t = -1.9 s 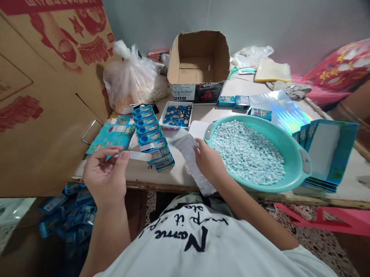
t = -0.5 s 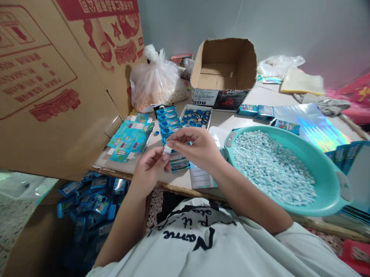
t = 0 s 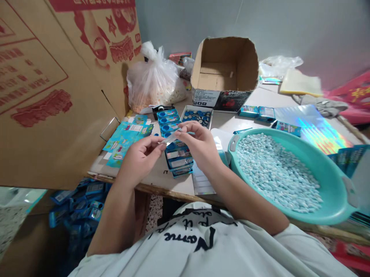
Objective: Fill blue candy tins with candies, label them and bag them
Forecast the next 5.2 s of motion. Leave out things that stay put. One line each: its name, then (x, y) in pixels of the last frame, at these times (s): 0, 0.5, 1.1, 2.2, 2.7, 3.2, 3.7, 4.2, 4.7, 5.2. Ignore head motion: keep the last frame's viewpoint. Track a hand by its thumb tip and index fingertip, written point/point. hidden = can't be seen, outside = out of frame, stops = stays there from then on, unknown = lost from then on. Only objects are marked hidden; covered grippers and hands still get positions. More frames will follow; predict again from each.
holographic label sheet: (203, 177) (203, 177) (203, 177) (208, 161) (268, 199) (258, 195) (239, 196) (237, 195) (224, 173) (212, 163)
holographic label strip: hidden hidden hidden hidden hidden hidden hidden hidden (209, 185) (186, 168)
left hand: (167, 146)/(166, 143) (162, 144)/(162, 136) (163, 148)/(155, 145) (210, 188)/(217, 189) (243, 174)/(241, 171) (232, 175)/(264, 168) (219, 179)/(241, 180) (214, 176)/(240, 180) (188, 171)/(182, 174) (178, 164)/(154, 141)
right hand: (175, 133)/(181, 137) (177, 138)/(181, 143) (189, 140)/(191, 129) (223, 186)/(216, 164) (313, 219)/(285, 197) (278, 191)/(259, 179) (256, 192)/(240, 184) (256, 192)/(241, 182) (238, 171)/(229, 163) (203, 161)/(192, 146)

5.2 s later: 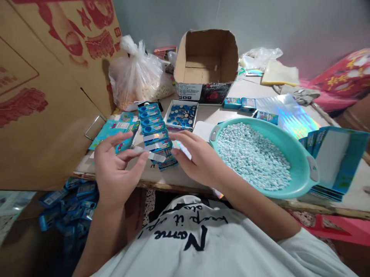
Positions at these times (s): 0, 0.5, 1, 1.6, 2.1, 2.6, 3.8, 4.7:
holographic label sheet: (184, 151) (181, 162) (181, 162) (181, 162) (181, 162) (181, 162) (205, 168) (231, 148)
holographic label strip: (150, 155) (149, 152) (138, 126) (143, 122) (144, 128) (151, 129) stops
left hand: (150, 153)/(123, 132) (155, 152)/(138, 123) (142, 127)/(138, 121) (140, 124)/(136, 115) (141, 128)/(137, 120) (144, 135)/(140, 136) (199, 174)/(212, 163) (196, 171)/(197, 156)
right hand: (173, 149)/(164, 136) (146, 139)/(147, 143) (140, 118)/(146, 123) (152, 115)/(155, 108) (156, 124)/(155, 117) (166, 125)/(159, 118) (208, 177)/(202, 170) (231, 169)/(213, 159)

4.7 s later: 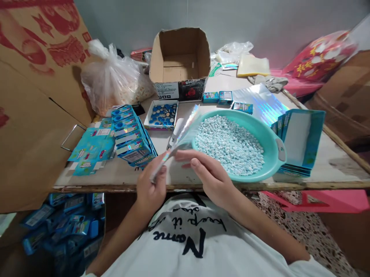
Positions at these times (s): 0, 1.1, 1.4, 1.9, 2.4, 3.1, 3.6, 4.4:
holographic label sheet: (178, 140) (145, 201) (111, 230) (134, 211) (133, 208) (146, 195) (166, 163) (163, 164)
holographic label strip: hidden hidden hidden hidden hidden hidden (97, 163) (106, 118)
left hand: (167, 168)/(168, 153) (154, 174)/(153, 162) (141, 188)/(135, 177) (135, 181)/(139, 183) (136, 185)/(133, 175) (142, 185)/(141, 181) (97, 161)/(91, 167) (94, 119)/(96, 125)
right hand: (190, 160)/(176, 153) (163, 174)/(157, 173) (150, 180)/(149, 184) (148, 184)/(144, 184) (147, 181)/(147, 186) (152, 175)/(150, 180) (173, 145)/(172, 144) (110, 116)/(106, 116)

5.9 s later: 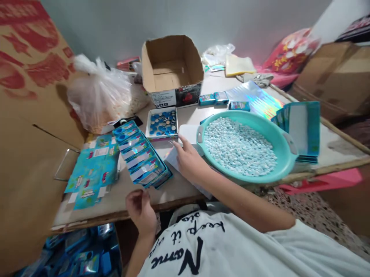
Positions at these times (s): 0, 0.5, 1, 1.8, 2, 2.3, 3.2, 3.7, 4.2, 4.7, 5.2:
holographic label sheet: (180, 163) (207, 171) (207, 177) (204, 174) (203, 174) (202, 175) (188, 180) stops
holographic label strip: hidden hidden hidden hidden hidden hidden (123, 167) (107, 128) (106, 128) (118, 138) (127, 140)
left hand: (148, 190)/(144, 193) (192, 170)/(197, 161) (186, 169)/(188, 164) (186, 173)/(187, 162) (186, 173)/(188, 164) (189, 173)/(190, 172) (119, 157)/(85, 161) (107, 134)/(92, 139) (112, 135)/(98, 140) (114, 139)/(100, 145) (121, 140)/(120, 149)
right hand: (180, 156)/(172, 140) (190, 196)/(182, 191) (204, 193)/(200, 196) (205, 191)/(203, 198) (205, 192)/(202, 197) (204, 190)/(199, 195) (153, 141)/(148, 138) (120, 128)/(118, 126) (127, 131)/(120, 122) (127, 132)/(120, 123) (126, 133)/(133, 128)

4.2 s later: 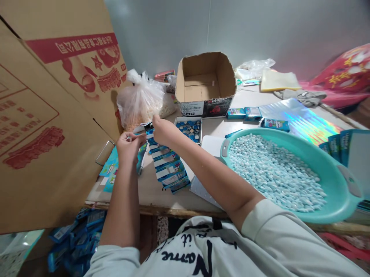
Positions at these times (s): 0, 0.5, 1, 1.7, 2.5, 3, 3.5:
holographic label sheet: (203, 191) (203, 191) (203, 191) (210, 186) (228, 198) (226, 192) (211, 200)
holographic label strip: (143, 128) (150, 138) (156, 141) (159, 137) stops
holographic label strip: hidden hidden hidden hidden hidden (213, 187) (140, 135)
left hand: (146, 135)/(134, 137) (147, 138)/(134, 141) (151, 140)/(148, 147) (208, 224)/(214, 222) (221, 191)/(224, 185) (213, 201)/(213, 202) (131, 137)/(116, 140)
right hand: (157, 133)/(153, 124) (157, 134)/(153, 125) (156, 135)/(162, 131) (211, 192)/(206, 190) (226, 208)/(224, 210) (228, 203)/(225, 204) (191, 161)/(185, 153)

